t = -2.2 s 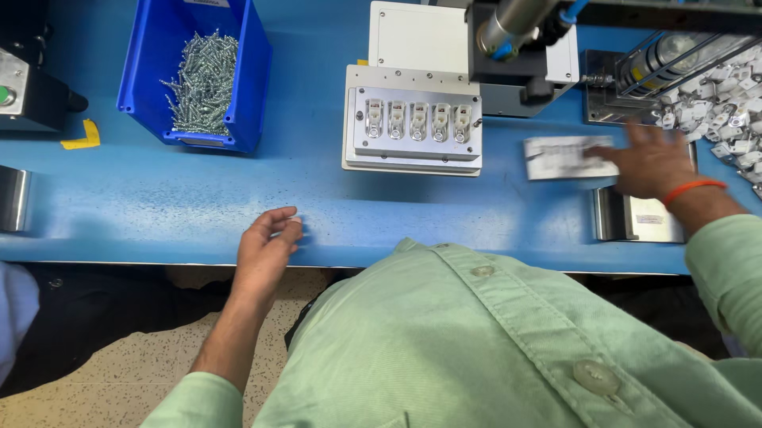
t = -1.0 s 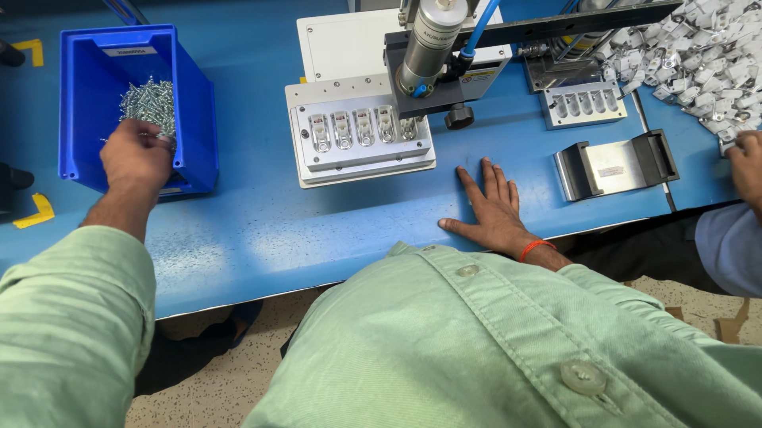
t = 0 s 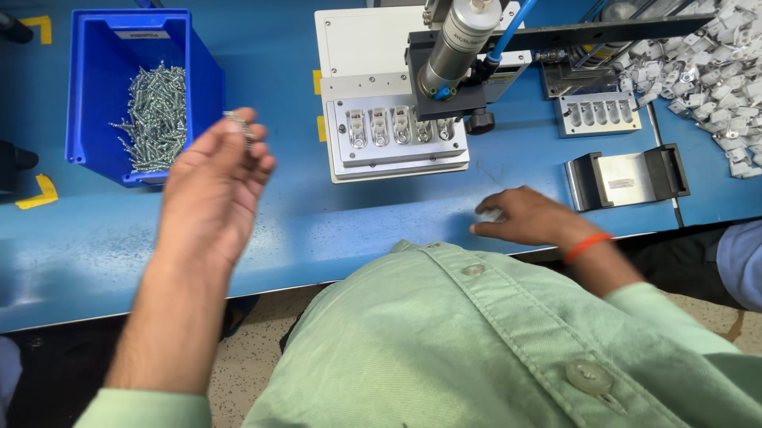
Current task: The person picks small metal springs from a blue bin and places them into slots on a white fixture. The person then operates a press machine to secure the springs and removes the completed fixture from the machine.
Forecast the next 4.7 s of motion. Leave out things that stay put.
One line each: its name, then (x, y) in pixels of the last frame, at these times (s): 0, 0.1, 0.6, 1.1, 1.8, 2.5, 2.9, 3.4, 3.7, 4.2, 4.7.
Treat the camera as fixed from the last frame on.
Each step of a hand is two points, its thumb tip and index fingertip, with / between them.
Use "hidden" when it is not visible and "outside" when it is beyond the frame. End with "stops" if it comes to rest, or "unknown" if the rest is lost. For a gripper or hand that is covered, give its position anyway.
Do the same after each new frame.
bunch of small metal springs: (242, 126) (278, 131) (387, 150) (381, 144) (401, 142) (406, 129) (403, 139) (401, 145) (404, 142) (397, 137) (423, 174)
left hand: (233, 125)/(248, 115) (274, 132)/(287, 123) (389, 156)/(397, 151) (374, 134)/(390, 132) (410, 150)/(425, 145) (405, 141)/(414, 115) (408, 152)/(420, 143) (403, 147)/(420, 142) (408, 151)/(422, 147) (396, 139)/(414, 138) (413, 144)/(425, 123)
right hand: (470, 232)/(477, 206) (475, 217)/(469, 210) (400, 161)/(390, 134) (424, 131)/(415, 123) (414, 139)/(410, 127) (488, 101)/(461, 105) (424, 149)/(416, 124) (425, 148)/(420, 125) (428, 147)/(423, 123) (453, 102)/(445, 126) (442, 125)/(404, 137)

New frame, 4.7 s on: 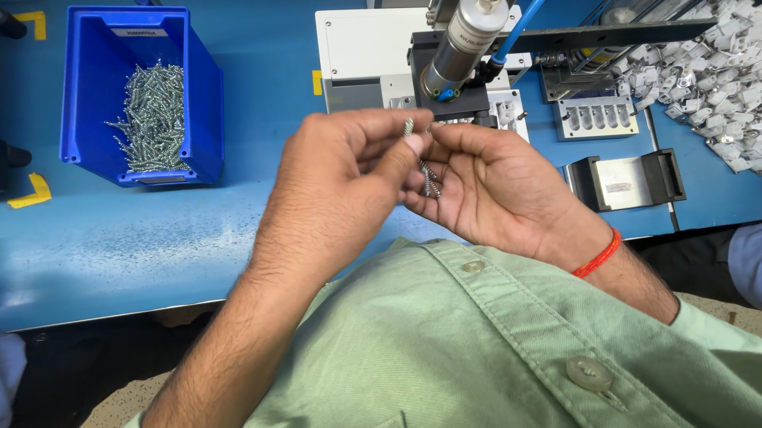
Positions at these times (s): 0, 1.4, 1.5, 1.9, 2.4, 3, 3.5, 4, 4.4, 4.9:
bunch of small metal springs: (424, 172) (351, 191) (347, 194) (334, 207) (322, 189) (318, 172) (342, 165) (317, 151) (316, 165) (324, 181)
left hand: (415, 142)/(426, 121) (346, 167)/(367, 158) (343, 172)/(360, 163) (333, 177)/(352, 179) (330, 186)/(346, 176) (338, 173)/(339, 160) (362, 174)/(362, 149) (327, 158)/(339, 145) (323, 174)/(338, 164) (336, 176)/(346, 175)
right hand: (444, 124)/(406, 135) (589, 55)/(578, 47) (558, 73)/(550, 57) (470, 88)/(465, 76) (427, 109)/(429, 97) (377, 144)/(399, 129) (350, 165)/(360, 160) (398, 104)/(398, 94) (399, 126)/(401, 114) (387, 124)/(395, 115)

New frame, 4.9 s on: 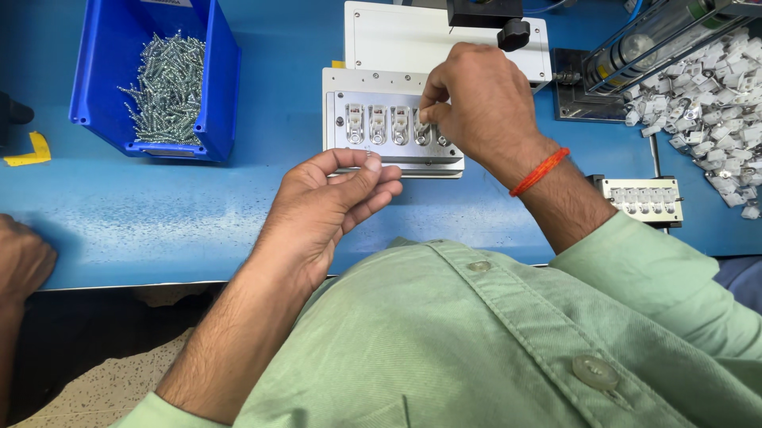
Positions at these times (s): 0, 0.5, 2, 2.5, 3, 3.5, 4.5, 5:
metal five-slot fixture with parts: (399, 126) (399, 126) (399, 126) (399, 126) (399, 126) (399, 126) (362, 132) (125, 105)
bunch of small metal springs: (361, 165) (400, 157) (383, 130) (370, 140) (357, 150) hidden hidden hidden
left hand: (376, 160)/(382, 161) (406, 167)/(407, 165) (370, 112)/(381, 124) (341, 182)/(347, 162) (356, 163)/(341, 71) (286, 142)/(253, 90) (254, 247)/(265, 250) (214, 369)/(224, 362)
right hand: (422, 117)/(431, 110) (409, 144)/(408, 142) (391, 140)/(388, 119) (389, 108)/(395, 104) (369, 163)/(364, 151) (373, 105)/(373, 94) (400, 171)/(384, 84) (202, 121)/(185, 32)

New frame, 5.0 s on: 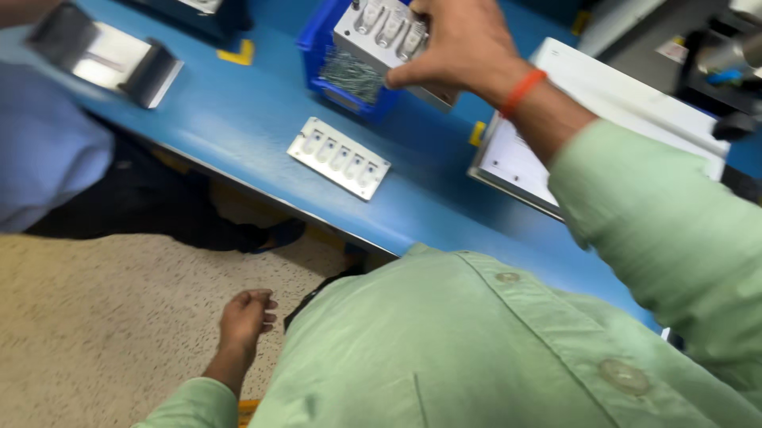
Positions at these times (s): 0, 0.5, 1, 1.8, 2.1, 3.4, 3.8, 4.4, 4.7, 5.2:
metal five-slot fixture with parts: (395, 43) (350, 20) (205, 33) (205, 33) (205, 33) (205, 33) (205, 33) hidden hidden hidden
metal five-slot fixture with parts: outside outside outside (652, 204) (559, 144) stops
white five-slot fixture plate: (338, 158) (338, 158) (338, 158) (338, 158) (338, 158) (338, 158) (338, 158) (470, 196) (482, 206) (693, 242)
left hand: (263, 293)/(271, 292) (264, 330)/(269, 332) (291, 257)/(295, 260) (293, 292)/(297, 296) (296, 274)/(299, 277) (297, 282)/(300, 284) (313, 162)/(283, 146) (429, 219)/(430, 192) (422, 222)/(424, 203) (370, 193)/(371, 186)
right hand: (391, 84)/(418, 11) (346, 66)/outside (693, 330)/(720, 290) (613, 254)/(656, 182) (509, 182)/(540, 109) unknown

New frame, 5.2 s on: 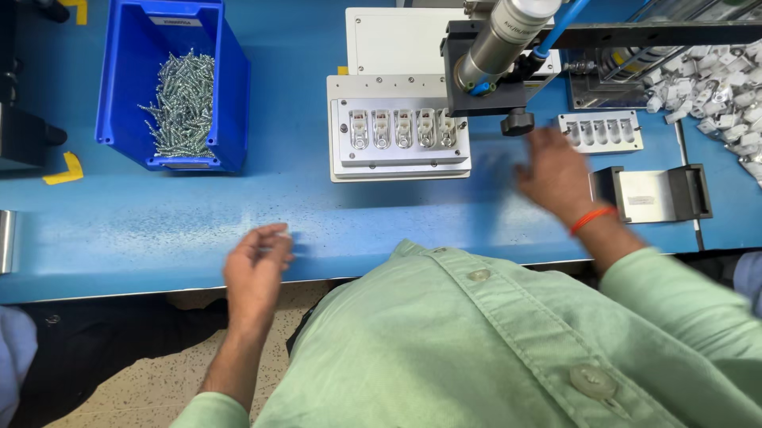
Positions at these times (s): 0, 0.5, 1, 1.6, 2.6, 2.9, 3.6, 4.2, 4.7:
bunch of small metal springs: hidden hidden hidden (169, 99) (164, 91) (173, 94) (437, 169) (432, 148) (406, 158)
left hand: (288, 242)/(287, 233) (204, 107)/(198, 80) (207, 123)/(201, 106) (157, 88)/(159, 82) (152, 80)/(159, 60) (168, 78)/(161, 65) (447, 185)/(451, 162) (443, 156)/(451, 151) (419, 162)/(430, 163)
right hand: (521, 168)/(528, 130) (444, 245)/(466, 179) (445, 243)/(465, 177) (444, 242)/(464, 179) (445, 241)/(464, 180) (443, 243)/(463, 179) (459, 177)/(460, 165) (571, 106)/(566, 108) (519, 112)/(519, 94)

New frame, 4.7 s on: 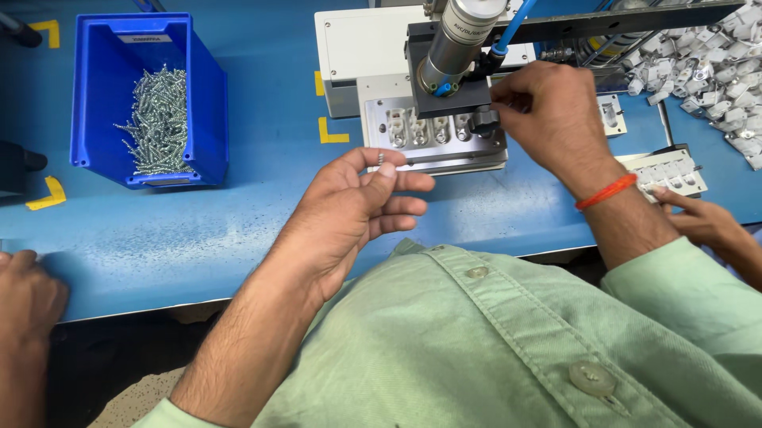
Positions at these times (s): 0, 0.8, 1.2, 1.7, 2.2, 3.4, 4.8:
bunch of small metal springs: (381, 159) (452, 123) (426, 118) (477, 160) (490, 139) (460, 151) (335, 152)
left hand: (393, 162)/(406, 162) (454, 121)/(459, 124) (436, 124)/(444, 134) (480, 167)/(475, 152) (491, 143)/(488, 140) (456, 166)/(449, 150) (332, 164)/(344, 154)
right hand: (496, 106)/(495, 88) (505, 139)/(500, 126) (490, 110)/(485, 89) (494, 148)/(492, 142) (506, 133)/(496, 123) (475, 142)/(480, 141) (366, 129)/(354, 103)

